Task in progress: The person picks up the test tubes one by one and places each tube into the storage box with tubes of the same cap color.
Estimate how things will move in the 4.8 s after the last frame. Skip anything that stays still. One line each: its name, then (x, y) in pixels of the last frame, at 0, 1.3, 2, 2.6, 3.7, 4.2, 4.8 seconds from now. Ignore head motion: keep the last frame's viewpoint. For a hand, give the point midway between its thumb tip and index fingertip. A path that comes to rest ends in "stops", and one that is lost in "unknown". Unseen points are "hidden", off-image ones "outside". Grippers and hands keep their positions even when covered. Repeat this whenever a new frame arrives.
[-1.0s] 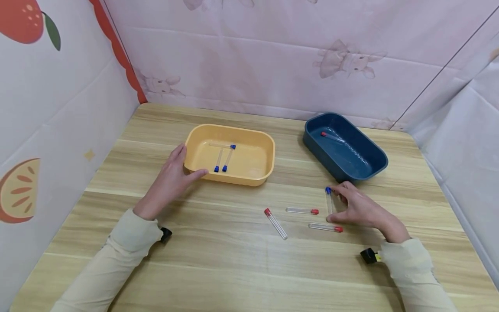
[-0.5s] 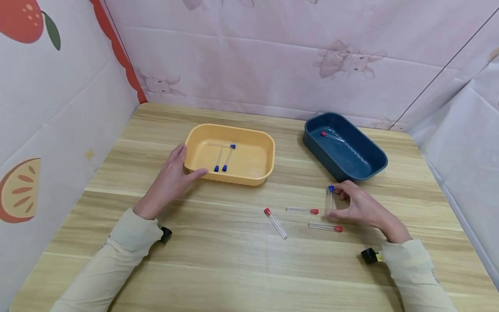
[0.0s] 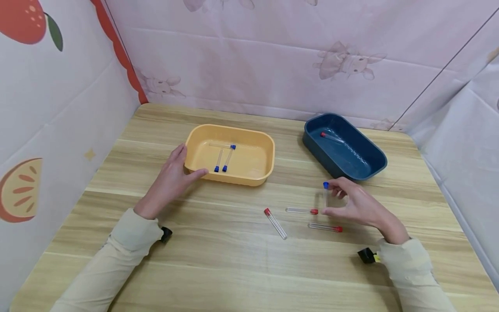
blue-capped test tube: (326, 197) (278, 156) (257, 151) (244, 154) (237, 160) stops
right hand: (320, 199) (272, 159) (252, 152) (239, 155) (233, 160) (234, 159) (245, 147)

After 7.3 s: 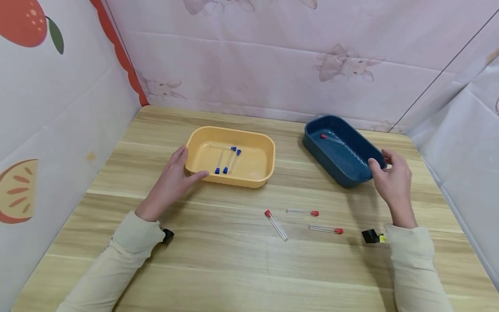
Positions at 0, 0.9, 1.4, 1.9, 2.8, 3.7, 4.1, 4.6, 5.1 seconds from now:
dark blue storage box: (344, 151) (344, 151) (343, 152) (339, 154) (330, 160) (326, 165) (325, 167) stops
right hand: (372, 154) (368, 169) (367, 169) (370, 167) (367, 162) (363, 162) (362, 165) (361, 171) (359, 180)

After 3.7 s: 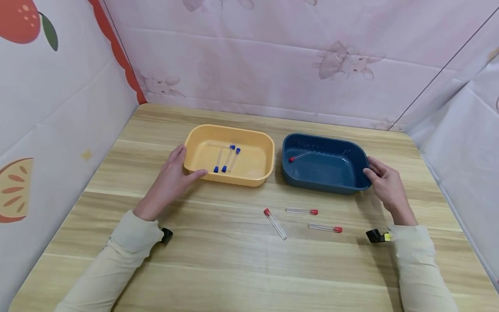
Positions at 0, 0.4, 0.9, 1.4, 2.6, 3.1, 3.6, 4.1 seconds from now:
right hand: (362, 161) (361, 164) (360, 170) (359, 179) stops

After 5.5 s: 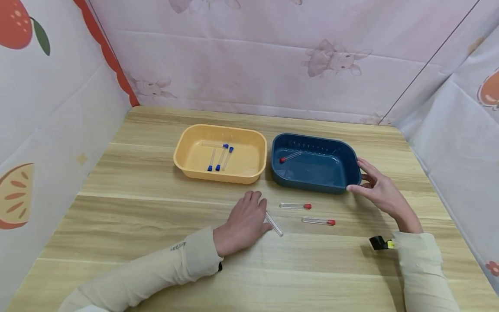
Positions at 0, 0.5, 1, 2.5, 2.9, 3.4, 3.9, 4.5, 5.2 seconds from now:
red-capped test tube: (271, 221) (276, 219) (276, 219) (271, 219) (272, 218) (279, 209) (297, 180) (313, 161) (322, 158)
left hand: (265, 216) (265, 209) (268, 208) (269, 224) (269, 222) (277, 210) (294, 184) (310, 165) (319, 163)

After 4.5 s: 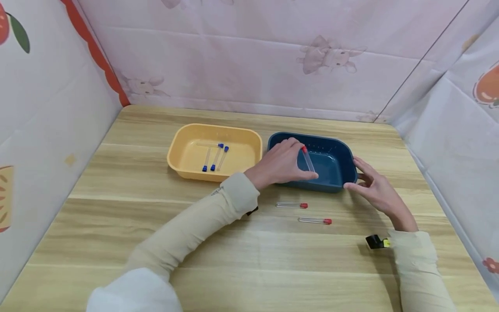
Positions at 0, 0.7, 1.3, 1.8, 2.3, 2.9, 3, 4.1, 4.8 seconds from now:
red-capped test tube: (309, 160) (318, 157) (317, 159) (319, 161) (318, 165) stops
left hand: (306, 164) (315, 162) (313, 164) (316, 167) (315, 168) (316, 155) (316, 153) (298, 173) (291, 193)

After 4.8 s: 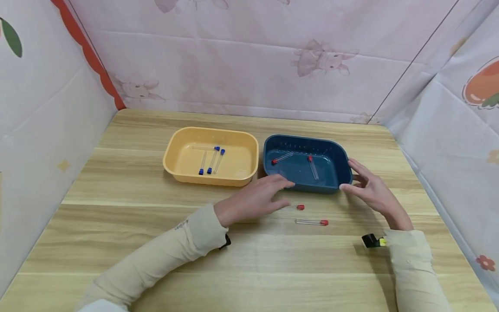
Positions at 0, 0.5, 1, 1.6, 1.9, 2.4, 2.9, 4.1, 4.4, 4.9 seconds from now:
red-capped test tube: (288, 207) (288, 207) (288, 207) (289, 209) (287, 209) (283, 214) (279, 213) (280, 217) stops
left hand: (288, 194) (288, 203) (286, 205) (285, 205) (283, 209) (277, 219) (279, 213) (280, 218) stops

